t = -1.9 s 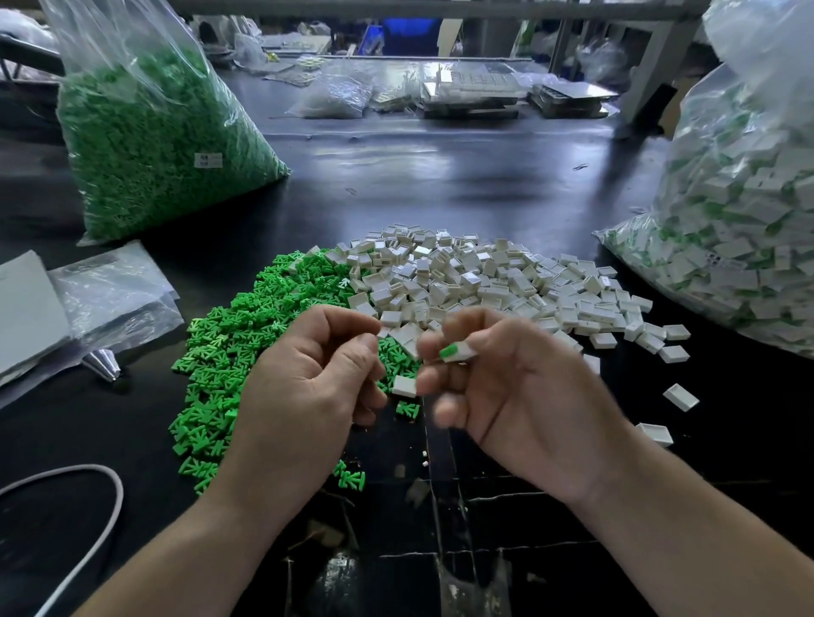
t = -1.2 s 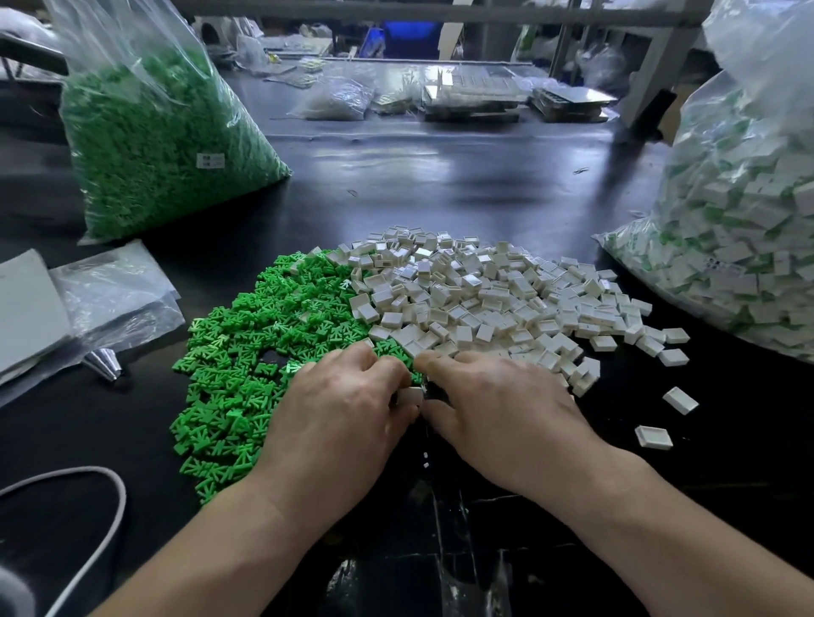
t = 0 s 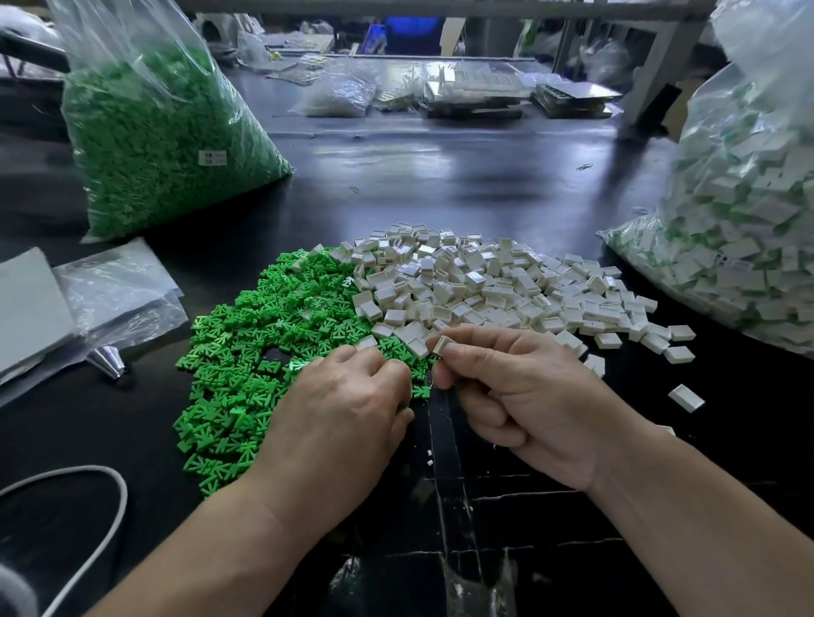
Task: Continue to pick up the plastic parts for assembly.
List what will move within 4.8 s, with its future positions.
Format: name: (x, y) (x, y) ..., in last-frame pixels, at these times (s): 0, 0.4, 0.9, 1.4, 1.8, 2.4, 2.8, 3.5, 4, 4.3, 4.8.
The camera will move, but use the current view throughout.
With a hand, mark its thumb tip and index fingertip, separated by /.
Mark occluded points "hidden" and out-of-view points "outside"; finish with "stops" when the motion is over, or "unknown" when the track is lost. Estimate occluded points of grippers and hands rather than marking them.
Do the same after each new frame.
white plastic housing: (441, 346) (438, 346) (421, 358) (426, 350) (427, 349) (425, 354) (422, 352) (418, 357) (424, 356) (422, 356) (411, 350)
green plastic clip: hidden hidden (416, 360) (421, 355) (423, 356) (415, 355) (412, 353) (407, 359) (414, 356) (410, 356) (402, 350)
left hand: (410, 421)/(394, 408) (408, 408)/(394, 404) (410, 357)/(412, 350) (419, 359)/(418, 356) (418, 362)/(417, 361) (417, 341)/(445, 327) (416, 349)/(442, 328) (408, 344)/(443, 335) (414, 348)/(447, 330) (402, 340)/(442, 322) (397, 340)/(437, 319)
right hand: (441, 355)/(425, 354) (441, 353)/(421, 354) (425, 355)/(422, 381) (432, 352)/(418, 369) (432, 352)/(414, 366) (437, 353)/(417, 373) (429, 345)/(401, 351) (423, 354)/(392, 365) (424, 342)/(395, 353) (422, 340)/(398, 353) (415, 336)/(391, 361)

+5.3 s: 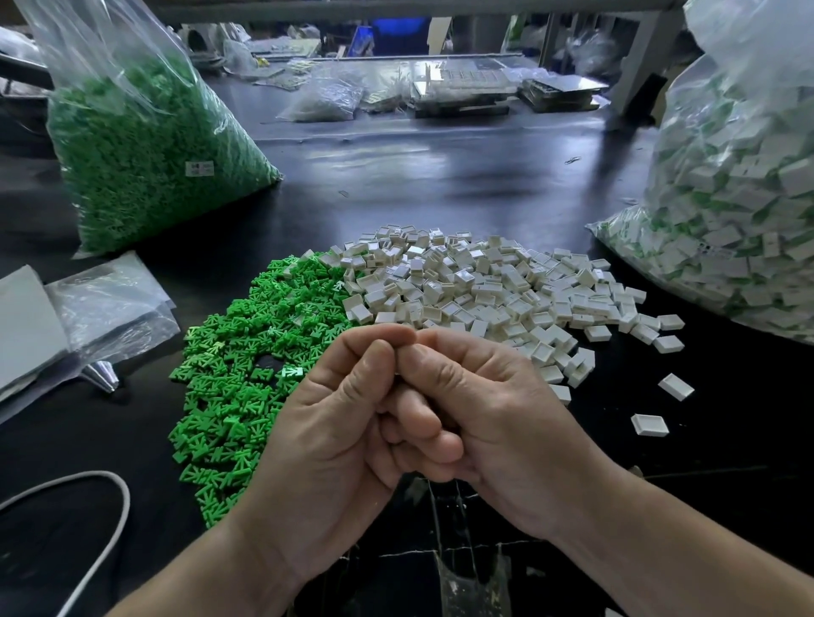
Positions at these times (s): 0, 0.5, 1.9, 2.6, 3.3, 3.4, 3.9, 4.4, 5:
white and green assembled piece: hidden hidden hidden hidden (531, 362) (527, 365) (509, 381) (492, 397) (476, 397)
white plastic housing: (399, 356) (407, 358) hidden hidden (511, 337) hidden hidden hidden hidden
green plastic clip: (391, 355) (398, 357) hidden (392, 385) (522, 327) hidden hidden hidden hidden
white plastic housing: hidden hidden hidden hidden (436, 370) (436, 370) (436, 371) (436, 372) (415, 367)
left hand: (395, 352)/(424, 334) (398, 377)/(409, 355) (392, 392)/(407, 389) (383, 394)/(388, 404) (414, 421)/(408, 378) (410, 422)/(406, 393) (396, 393)/(386, 391) (393, 365)/(399, 350) (395, 360)/(400, 359)
right hand: (399, 349)/(379, 375) (409, 350)/(413, 388) (406, 371)/(414, 411) (390, 379)/(400, 406) (481, 317)/(473, 303) (437, 350)/(430, 336) (447, 331)/(450, 351) (438, 361)/(419, 358) (420, 372)/(403, 367)

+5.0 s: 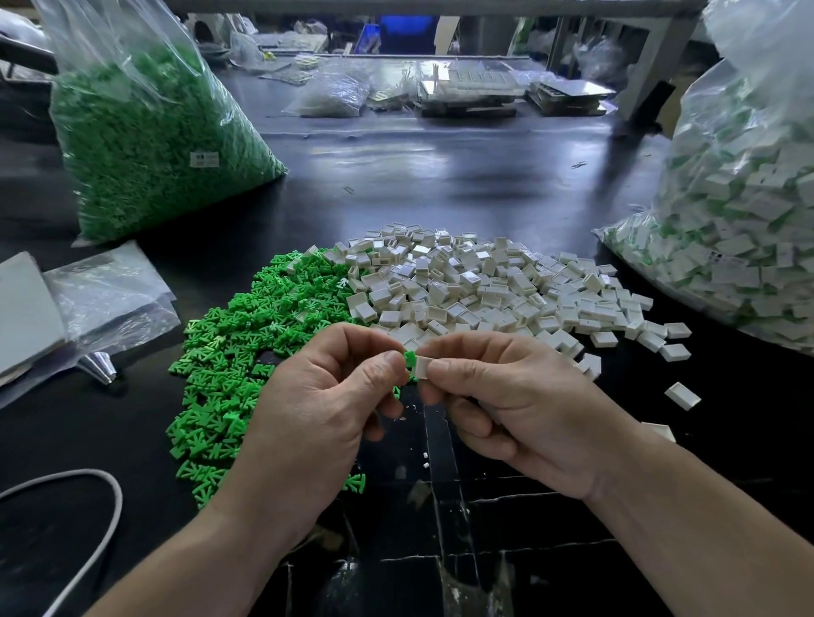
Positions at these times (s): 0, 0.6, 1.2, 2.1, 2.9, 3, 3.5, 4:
white and green assembled piece: (483, 401) (466, 401) hidden hidden hidden hidden hidden hidden
green plastic clip: (411, 363) (415, 369) (409, 380) hidden hidden hidden hidden hidden
left hand: (403, 360)/(408, 359) (411, 356)/(440, 348) (410, 358)/(443, 363) (420, 371)/(431, 357) (378, 361)/(383, 350) (394, 382)/(385, 341) (396, 410)/(383, 377) (403, 379)/(399, 372)
right hand: (428, 373)/(410, 368) (422, 368)/(427, 396) (421, 378)/(408, 390) (414, 372)/(390, 387) (491, 321)/(484, 313) (471, 345)/(464, 340) (451, 369)/(466, 349) (460, 359)/(487, 376)

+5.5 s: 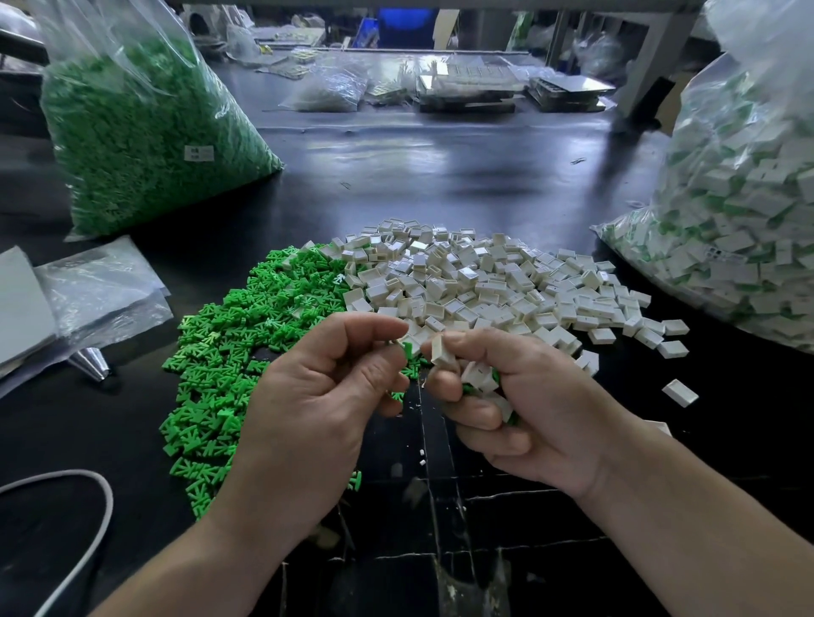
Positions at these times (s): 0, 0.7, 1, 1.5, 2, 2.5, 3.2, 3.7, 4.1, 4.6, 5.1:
white and green assembled piece: (497, 407) (491, 407) hidden hidden hidden hidden hidden (540, 373) (533, 380) (524, 389) (517, 397)
white plastic housing: (443, 352) (429, 353) (423, 351) (415, 355) (415, 364) (417, 359) (419, 352) (520, 325) (511, 337) (500, 351) (490, 364)
green plastic clip: (406, 349) (411, 350) (410, 354) (410, 361) (407, 365) hidden hidden (520, 335) (512, 346) (504, 358) (496, 370)
white plastic housing: (499, 390) (499, 390) (499, 390) (499, 390) (499, 390) (499, 390) (499, 390) (499, 390) (499, 390) (474, 367) (462, 348)
left hand: (404, 361)/(413, 335) (406, 361)/(412, 348) (406, 362)/(411, 351) (404, 365)/(413, 356) (396, 350)/(439, 343) (415, 356)/(440, 334) (412, 351)/(443, 335) (373, 344)/(394, 335) (406, 398)/(388, 364) (409, 405)/(395, 388) (401, 367)/(417, 341)
right hand: (439, 346)/(432, 359) (431, 348)/(421, 359) (428, 340)/(410, 349) (423, 349)/(412, 369) (421, 361)/(399, 386) (421, 349)/(393, 369) (422, 343)/(408, 373) (518, 286)/(516, 309) (474, 371)/(489, 361) (465, 364)/(475, 363) (467, 343)/(437, 330)

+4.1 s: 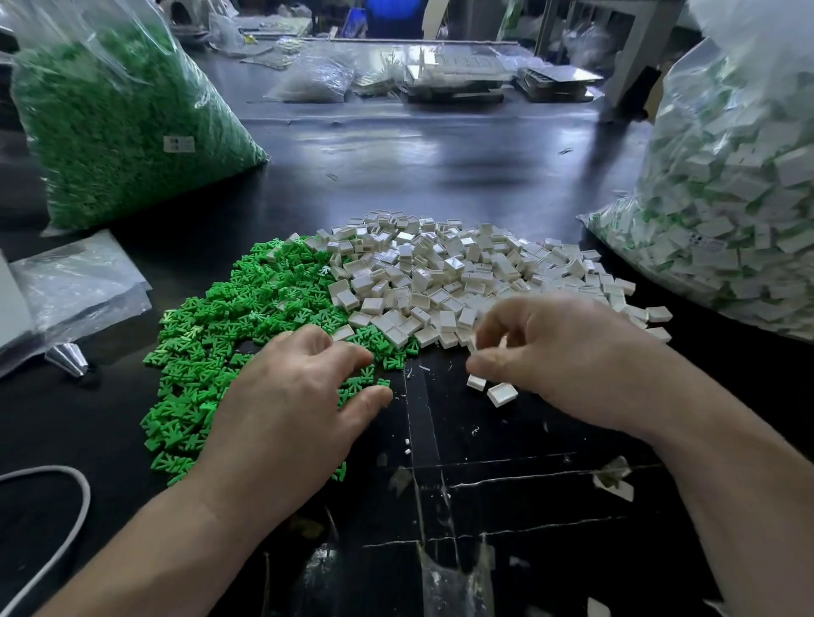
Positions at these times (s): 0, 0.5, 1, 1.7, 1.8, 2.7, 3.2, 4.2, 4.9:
white and green assembled piece: (514, 366) (506, 375) (499, 383) (489, 395) (488, 395) hidden hidden hidden (462, 417)
white plastic housing: (491, 323) (481, 338) (472, 351) (463, 367) (463, 364) hidden hidden hidden hidden
green plastic clip: (493, 332) (486, 345) (478, 357) (467, 374) (465, 371) hidden hidden hidden hidden
white plastic housing: (477, 380) (459, 355) (444, 335) (423, 339) (428, 338) (404, 339) (404, 355) (386, 358) (400, 340)
green plastic clip: hidden hidden (386, 339) (401, 346) (405, 345) (398, 352) (393, 357) hidden hidden
left hand: (390, 388)/(373, 355) (394, 395)/(381, 379) (384, 356)/(399, 329) (396, 357)/(401, 342) (399, 356)/(401, 344) (392, 354)/(393, 350) (390, 338)/(424, 333) (381, 336)/(408, 324) (390, 339)/(422, 320)
right hand: (459, 360)/(474, 350) (450, 353)/(461, 352) (449, 331)/(420, 319) (423, 351)/(423, 347) (428, 352)/(424, 347) (401, 351)/(390, 354) (407, 347)/(368, 356) (391, 340)/(363, 362) (402, 332)/(409, 374)

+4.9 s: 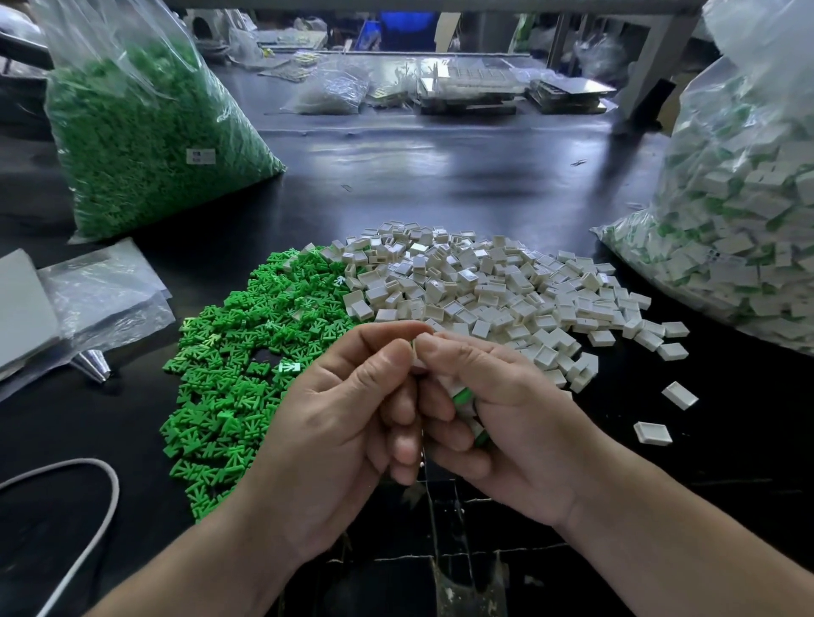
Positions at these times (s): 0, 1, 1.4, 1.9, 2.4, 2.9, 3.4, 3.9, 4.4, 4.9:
white and green assembled piece: (478, 433) hidden hidden (523, 405) (503, 414) hidden hidden hidden hidden hidden
white plastic housing: (417, 355) hidden hidden (486, 374) (466, 384) (458, 390) (456, 390) (456, 387) (446, 413) hidden
green plastic clip: hidden hidden hidden (495, 382) (468, 395) (459, 397) (458, 398) (458, 399) (450, 423) (456, 418)
white plastic housing: hidden (483, 395) (477, 394) (458, 380) (434, 361) (416, 350) (415, 356) (421, 351) (401, 372) hidden
green plastic clip: hidden hidden hidden (418, 375) (414, 360) (415, 360) (407, 360) (407, 353) hidden hidden
left hand: (407, 354)/(438, 335) (386, 401)/(374, 384) (391, 410)/(382, 395) (412, 367)/(421, 355) (405, 363)/(415, 350) (409, 359)/(414, 352) (402, 357)/(405, 348) (389, 344)/(417, 336) (391, 349)/(425, 355) (408, 364)/(420, 360)
right hand: (418, 346)/(425, 389) (472, 389)/(495, 389) (453, 387)/(464, 379) (448, 355)/(472, 360) (432, 361)/(423, 375) (426, 352)/(405, 362) (424, 349)/(403, 357) (428, 345)/(417, 378) (403, 367)/(398, 409) (410, 364)/(400, 405)

